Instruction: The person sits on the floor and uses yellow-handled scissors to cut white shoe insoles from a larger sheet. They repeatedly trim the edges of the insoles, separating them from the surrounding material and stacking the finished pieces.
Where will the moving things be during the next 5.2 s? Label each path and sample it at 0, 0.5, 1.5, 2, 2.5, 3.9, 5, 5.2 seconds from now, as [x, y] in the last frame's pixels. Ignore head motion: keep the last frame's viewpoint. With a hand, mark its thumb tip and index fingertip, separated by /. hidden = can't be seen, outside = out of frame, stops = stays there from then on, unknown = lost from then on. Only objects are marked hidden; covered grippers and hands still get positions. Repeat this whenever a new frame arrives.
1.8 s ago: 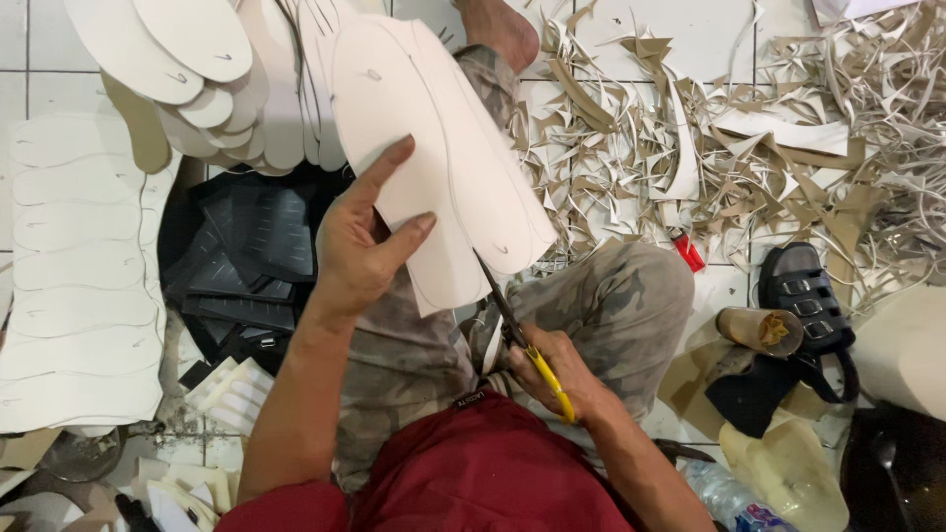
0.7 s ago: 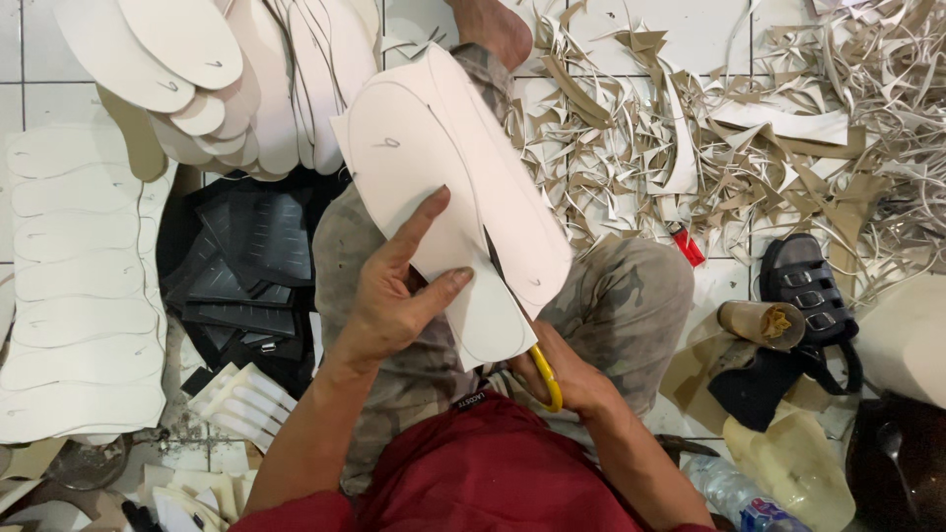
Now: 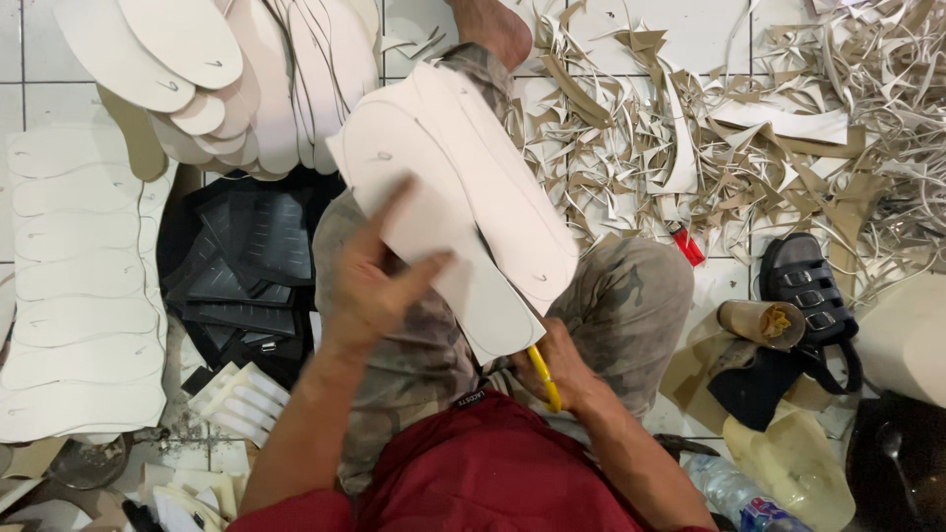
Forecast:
yellow-handled scissors: [538, 362] [551, 385] [573, 401] [529, 330] [536, 333] [533, 312] stops
white sheet with traced insole outlines: [485, 185] [459, 189] [455, 189] [476, 160] [463, 188] [500, 175] stops
left hand: [442, 261]/[399, 179] [396, 238]/[386, 150] [418, 259]/[419, 185] [422, 272]/[425, 193] [438, 284]/[449, 207] [458, 254]/[432, 193] [474, 270]/[454, 210] [470, 269]/[449, 210]
right hand: [497, 344]/[504, 353] [511, 374]/[510, 358] [524, 382]/[503, 353] [524, 362]/[504, 336] [532, 338]/[528, 354] [488, 314]/[483, 319] [518, 312]/[490, 306] [524, 313]/[509, 329]

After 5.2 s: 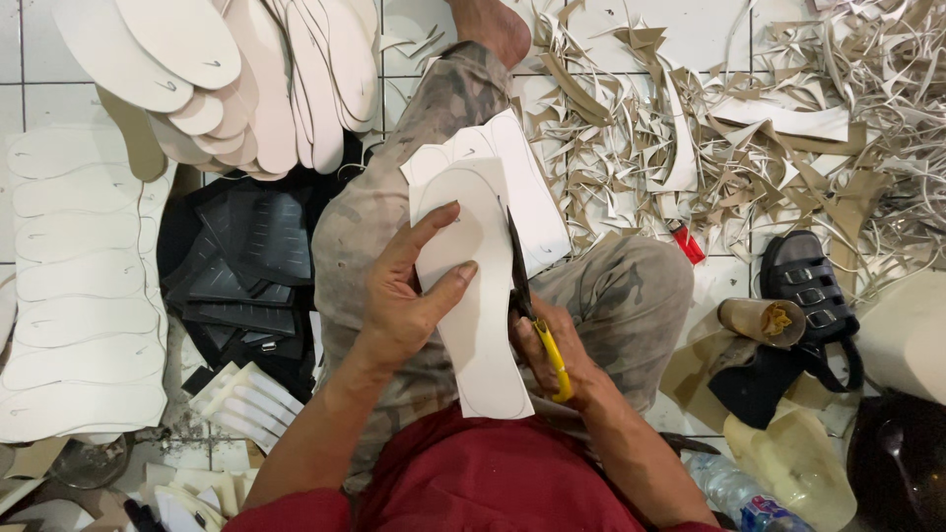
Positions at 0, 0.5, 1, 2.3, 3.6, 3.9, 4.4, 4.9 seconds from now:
yellow-handled scissors: [532, 316] [538, 307] [541, 307] [548, 310] [553, 323] [578, 286] [525, 314] [532, 310]
white insole: [473, 288] [478, 302] [470, 298] [429, 317] [404, 329] [402, 211] [393, 206] [375, 202]
left hand: [470, 267]/[450, 208] [482, 284]/[473, 220] [472, 288]/[471, 233] [455, 297]/[477, 250] [438, 311]/[472, 277] [320, 193]/[283, 156] [473, 257]/[450, 213] [485, 259]/[469, 218]
right hand: [525, 311]/[510, 327] [527, 315]/[513, 312] [534, 306]/[522, 326] [544, 318]/[547, 330] [544, 331]/[565, 349] [568, 285]/[557, 315] [519, 322]/[494, 330] [532, 316]/[503, 322]

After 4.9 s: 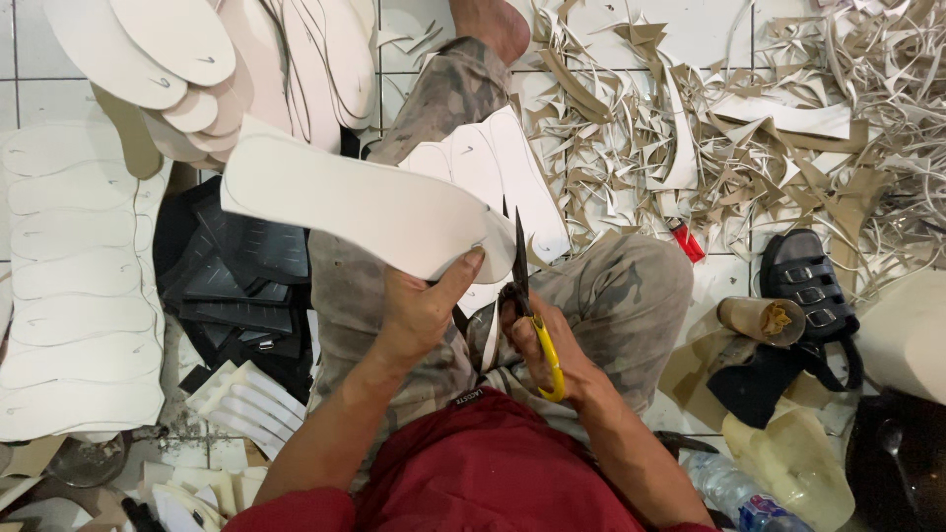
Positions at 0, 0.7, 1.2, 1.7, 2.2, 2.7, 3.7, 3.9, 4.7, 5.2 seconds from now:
white insole: [370, 201] [360, 200] [357, 181] [359, 174] [388, 183] [401, 196] [424, 225] [425, 226] [443, 256] [443, 252]
left hand: [482, 259]/[465, 218] [482, 263]/[469, 222] [465, 264]/[456, 220] [438, 245]/[399, 187] [450, 253]/[420, 192] [447, 254]/[418, 191] [451, 266]/[430, 193] [449, 268]/[432, 197] [450, 259]/[431, 189] [432, 238]/[425, 192]
right hand: [529, 316]/[500, 322] [523, 324]/[500, 322] [530, 318]/[523, 334] [518, 326]/[506, 325] [526, 314]/[509, 327] [514, 325]/[499, 321] [504, 324]/[511, 322] [512, 315]/[511, 322] [510, 315]/[488, 299] [508, 328]/[496, 322]

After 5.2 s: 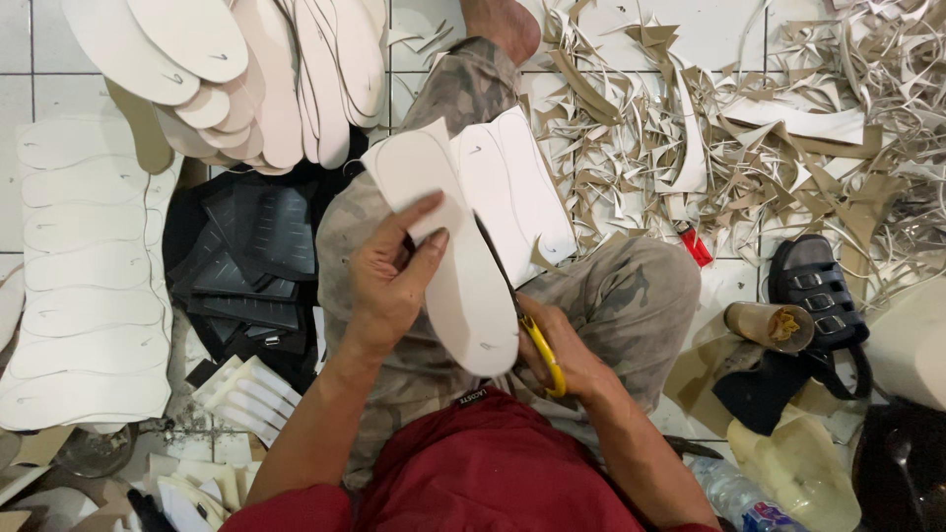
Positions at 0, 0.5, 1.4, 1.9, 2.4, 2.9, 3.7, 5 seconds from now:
yellow-handled scissors: [532, 328] [543, 330] [534, 302] [529, 296] [537, 298] [541, 305] [537, 361] [559, 293]
white insole: [451, 251] [481, 295] [491, 306] [483, 318] [468, 317] [450, 318] [472, 299] [440, 165]
left hand: [440, 237]/[434, 191] [478, 270]/[463, 207] [491, 286]/[485, 223] [489, 276]/[484, 217] [480, 284]/[478, 226] [464, 288]/[473, 235] [449, 251]/[418, 206] [383, 214]/[353, 186]
right hand: [514, 328]/[502, 323] [514, 335]/[491, 293] [518, 301]/[504, 307] [514, 308]/[512, 268] [528, 303]/[525, 310] [529, 309]/[537, 319] [499, 358]/[485, 330] [556, 286]/[531, 308]

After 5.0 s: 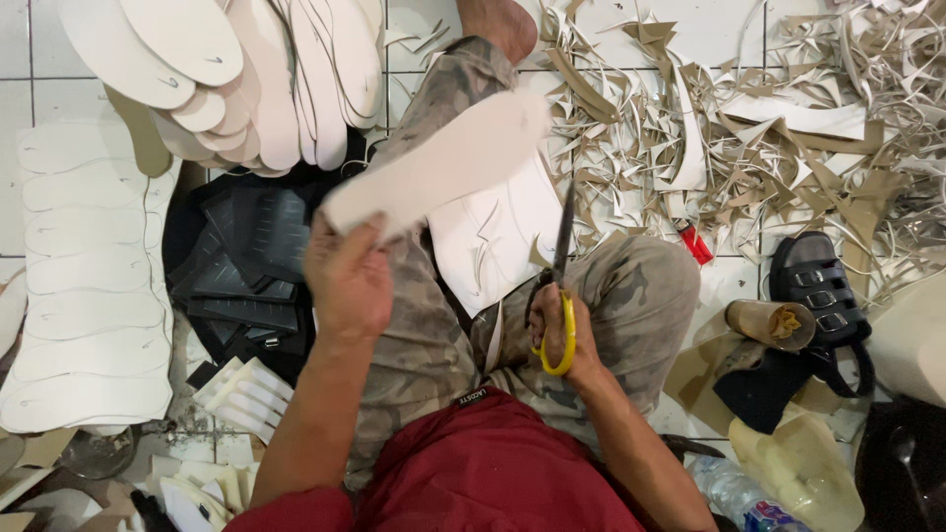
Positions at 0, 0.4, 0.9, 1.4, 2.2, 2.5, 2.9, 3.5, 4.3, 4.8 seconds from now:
yellow-handled scissors: [557, 293] [527, 318] [533, 311] [534, 309] [540, 312] [540, 315] [531, 317] [536, 318] [543, 300] [547, 274]
white insole: [436, 166] [460, 200] [441, 212] [441, 218] [421, 189] [419, 179] [412, 150] [430, 163] [445, 184] [314, 113]
left hand: [379, 215]/[349, 188] [473, 247]/[468, 203] [515, 259]/[476, 223] [521, 258]/[481, 225] [489, 254]/[463, 212] [483, 252]/[462, 207] [481, 248]/[441, 184] [486, 256]/[452, 187] [473, 251]/[463, 201] [331, 185]/[286, 118]
right hand: [555, 286]/[530, 307] [520, 329]/[495, 334] [522, 328]/[497, 315] [527, 311]/[506, 322] [531, 311]/[520, 326] [535, 319]/[530, 331] [521, 330]/[522, 330] [530, 323]/[526, 335] [528, 304]/[523, 330] [540, 269]/[529, 300]

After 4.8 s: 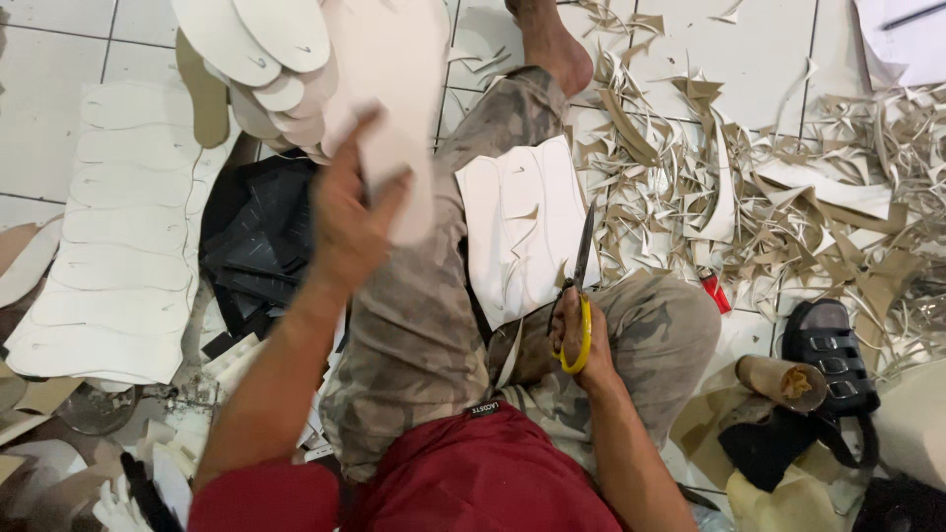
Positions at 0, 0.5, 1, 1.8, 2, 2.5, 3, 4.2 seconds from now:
yellow-handled scissors: [576, 296] [572, 291] [570, 289] [583, 293] [586, 293] [589, 288] [585, 289] [550, 397]
white sheet with traced insole outlines: [526, 229] [526, 229] [526, 229] [526, 229] [518, 223] [520, 215] [502, 214] [494, 176]
white insole: [384, 111] [285, 48] stops
left hand: [405, 177]/[376, 109] [359, 188]/[307, 162] [448, 259]/[423, 211] [487, 324]/[487, 277] [481, 324]/[471, 271] [489, 273]/[482, 250] [478, 285]/[493, 259] [486, 308]/[464, 239]
right hand: [571, 290]/[554, 319] [568, 285]/[550, 312] [550, 289]/[548, 308] [559, 291]/[557, 304] [561, 291]/[559, 302] [567, 282]/[563, 294] [562, 290]/[560, 302] [539, 403]/[537, 415]

